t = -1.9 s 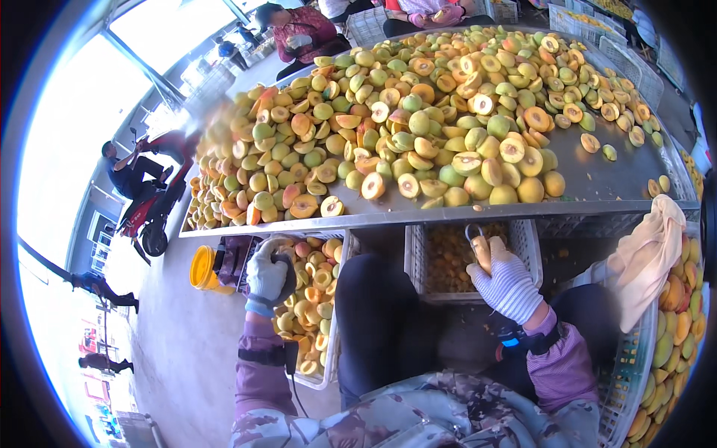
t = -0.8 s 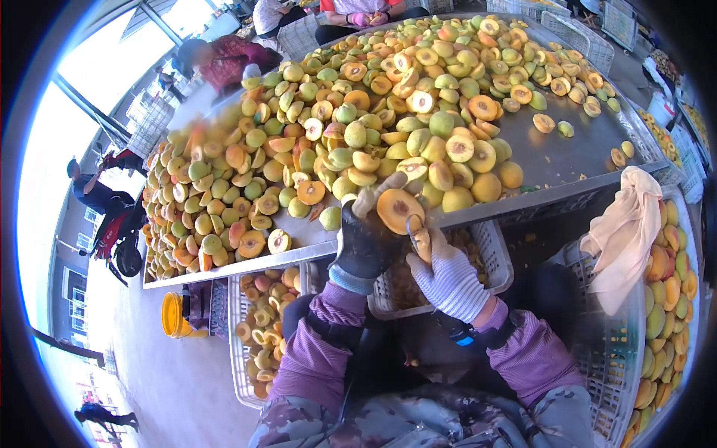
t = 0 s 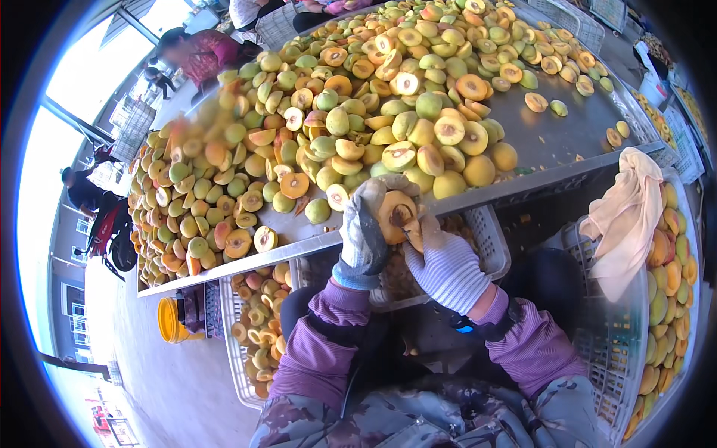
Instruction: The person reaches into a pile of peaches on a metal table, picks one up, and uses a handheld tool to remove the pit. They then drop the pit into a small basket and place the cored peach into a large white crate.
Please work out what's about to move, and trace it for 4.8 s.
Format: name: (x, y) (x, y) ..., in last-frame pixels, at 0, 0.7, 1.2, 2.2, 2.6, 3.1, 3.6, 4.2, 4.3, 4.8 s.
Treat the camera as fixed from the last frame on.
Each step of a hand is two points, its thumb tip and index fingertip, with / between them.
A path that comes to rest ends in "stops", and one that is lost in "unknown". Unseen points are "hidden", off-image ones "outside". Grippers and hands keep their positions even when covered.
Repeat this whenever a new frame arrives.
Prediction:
wooden-handled pitting tool: (411, 232) (399, 251) (405, 242) (404, 256) (405, 256) (404, 242) (401, 252) (388, 281) (401, 286) (429, 262)
orange peach half: (395, 216) (399, 226) (402, 216) (398, 223) (406, 226) (400, 217) (405, 226) (416, 228) (393, 210) hidden
peach pit with yellow flesh: (399, 214) (394, 233) (399, 223) hidden hidden hidden hidden (386, 263) (391, 265) (417, 251)
left hand: (418, 209)/(408, 189) (386, 212)/(404, 199) (377, 187)/(402, 185) (384, 193)/(401, 194) (401, 200)/(411, 203) (360, 174)/(410, 190) (390, 200)/(414, 202) (364, 183)/(413, 193) (337, 180)/(389, 172) (226, 297)/(228, 283)
right hand: (407, 245)/(419, 215) (390, 268)/(394, 262) (402, 254)/(409, 238) (401, 274)/(397, 258) (396, 273)/(394, 255) (397, 268)/(399, 267) (393, 276)/(392, 274) (392, 304)/(397, 313) (398, 313)/(403, 316) (433, 277)/(441, 260)

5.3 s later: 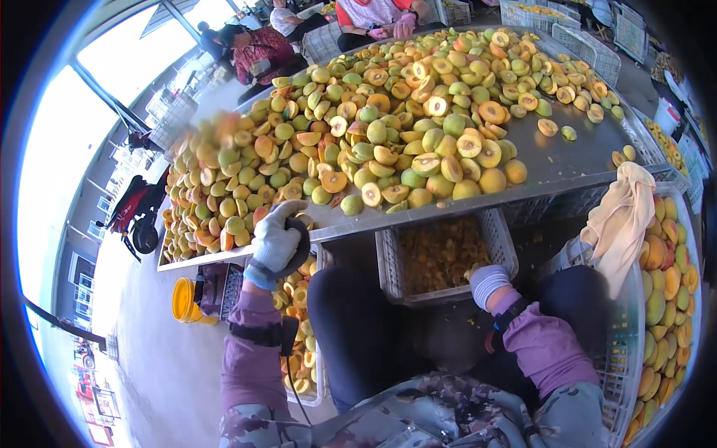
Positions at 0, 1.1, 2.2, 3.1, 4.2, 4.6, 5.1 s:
wooden-handled pitting tool: (472, 273) (462, 206) (441, 218) (438, 234) (442, 260) (438, 268) (439, 279)
yellow-orange peach half: hidden (409, 182) (429, 194) (439, 204) hidden hidden hidden
left hand: (298, 218)/(302, 205) (422, 191)/(404, 161) (417, 167)/(438, 179) (434, 182)/(447, 200) (268, 258)/(272, 250) (261, 261)/(261, 250) (371, 189)/(374, 179)
right hand: (476, 280)/(474, 271) (456, 217)/(467, 201) (438, 229)/(445, 211) (425, 247)/(430, 243) (452, 268)/(451, 256) (453, 287)/(448, 267) (447, 281)/(448, 277)

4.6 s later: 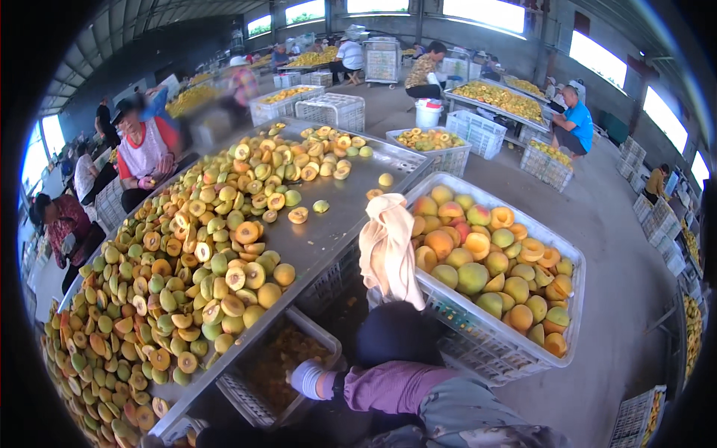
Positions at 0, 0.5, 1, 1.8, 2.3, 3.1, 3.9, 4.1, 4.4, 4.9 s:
wooden-handled pitting tool: (290, 375) (293, 384) (277, 375) (251, 335) (252, 331) (243, 354) (246, 357) (265, 359) (287, 353) (271, 352)
yellow peach half: hidden hidden hidden (212, 319) (232, 323) (229, 338) (228, 338) (221, 330) (191, 339) hidden
peach pit with orange flesh: hidden hidden hidden (212, 319) (234, 322) hidden hidden (246, 359) hidden hidden
left hand: (159, 441)/(153, 432) (193, 345)/(191, 334) (201, 335)/(198, 327) (220, 326)/(210, 307) (236, 319)/(232, 301) (205, 317)/(237, 330) (194, 318)/(230, 317) (187, 320)/(218, 309) (168, 339)/(186, 318) (152, 421)/(149, 415)
right hand: (313, 381)/(298, 369) (300, 382)/(299, 378) (283, 376)/(283, 368) (252, 348)/(254, 333) (254, 337)/(258, 324) (246, 370)/(251, 369) (249, 375)/(260, 375) (265, 366)/(265, 355) (293, 359)/(291, 345) (282, 357)/(281, 344)

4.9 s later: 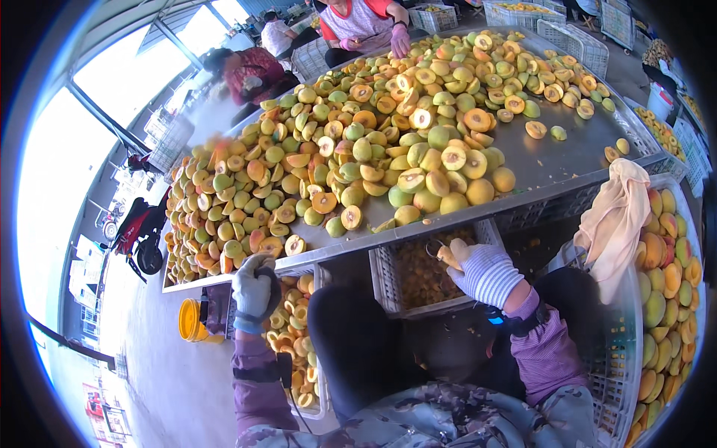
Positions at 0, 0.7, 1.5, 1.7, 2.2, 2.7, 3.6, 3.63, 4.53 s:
wooden-handled pitting tool: (445, 254) (451, 244) (444, 224) (441, 230) (435, 237) (431, 257) (431, 240) stops
green peach half: (400, 196) (391, 209) (420, 209) (423, 210) (423, 217) stops
left hand: (268, 264)/(269, 256) (382, 199)/(391, 195) (418, 201)/(426, 191) (398, 190)/(434, 192) (406, 196)/(434, 201) (427, 201)/(433, 218) (411, 196)/(430, 205) (409, 196)/(429, 204) (391, 194)/(433, 209)
right hand: (453, 265)/(460, 252) (449, 260)/(460, 246) (438, 235)/(451, 225) (438, 239)/(448, 224) (434, 253)/(444, 233) (413, 257)/(415, 237) (426, 256)/(422, 248) (425, 255)/(422, 248) (427, 256)/(433, 237)

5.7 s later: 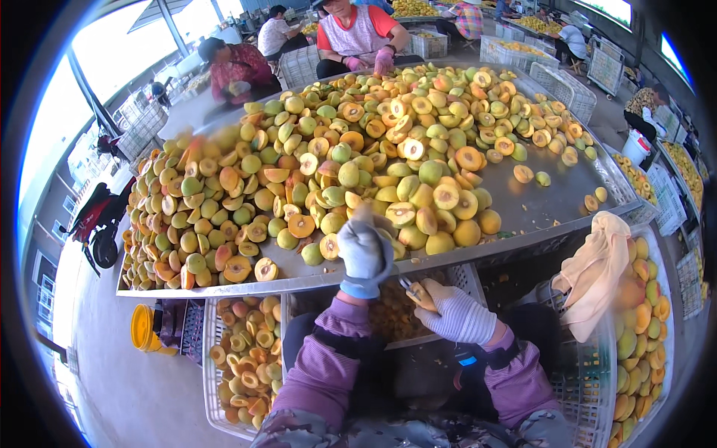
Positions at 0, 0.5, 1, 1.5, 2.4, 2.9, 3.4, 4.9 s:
wooden-handled pitting tool: (418, 293) (449, 252) (427, 264) (419, 278) (415, 289) (414, 292) (421, 301) (432, 272)
green peach half: hidden (402, 232) (416, 249) (413, 260) (416, 268) (417, 272) (387, 241) hidden
yellow-green peach half: (330, 246) (330, 246) (330, 246) (330, 246) (330, 246) (330, 246) (330, 246) (415, 252)
peach pit with pale flesh: hidden (402, 232) (417, 250) (412, 262) hidden hidden (430, 285) hidden
left hand: (374, 216)/(387, 229) (402, 241)/(389, 211) (385, 216)/(428, 231) (397, 220)/(429, 250) (422, 244)/(432, 262) (410, 241)/(422, 258) (388, 234)/(385, 215) (420, 264)/(405, 229)
right hand: (419, 304)/(419, 292) (439, 267)/(450, 249) (426, 277)/(435, 258) (419, 292)/(430, 265) (405, 306)/(405, 286) (404, 313)/(404, 312) (418, 307)/(418, 312) (427, 282)/(442, 272)

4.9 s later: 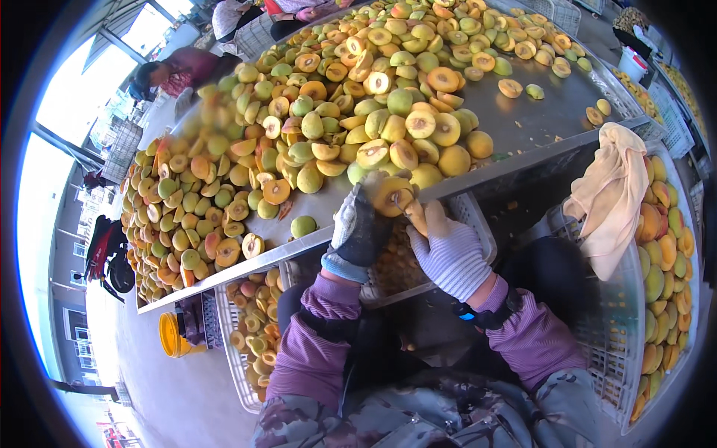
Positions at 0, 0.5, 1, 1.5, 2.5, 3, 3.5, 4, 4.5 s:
wooden-handled pitting tool: (414, 215) (404, 222) (407, 221) (407, 221) (403, 235) (392, 249) (396, 252) (419, 260) (412, 251)
yellow-green peach half: (393, 196) (391, 203) (394, 204) (379, 199) (394, 210) (392, 221) (395, 215) hidden hidden
left hand: (402, 207)/(375, 173) (378, 181)/(396, 177) (372, 187)/(396, 186) (387, 196)/(367, 171) (374, 178)/(406, 192) (374, 186)/(402, 208) (359, 188)/(401, 197) (242, 295)/(251, 294) (305, 219)/(290, 217)
right hand: (412, 228)/(426, 214) (402, 237)/(413, 218) (408, 233)/(413, 216) (404, 232)/(415, 216) (397, 249)/(398, 231) (382, 270)/(390, 281) (383, 273)/(395, 294) (409, 271)/(415, 281) (401, 265)/(405, 269)

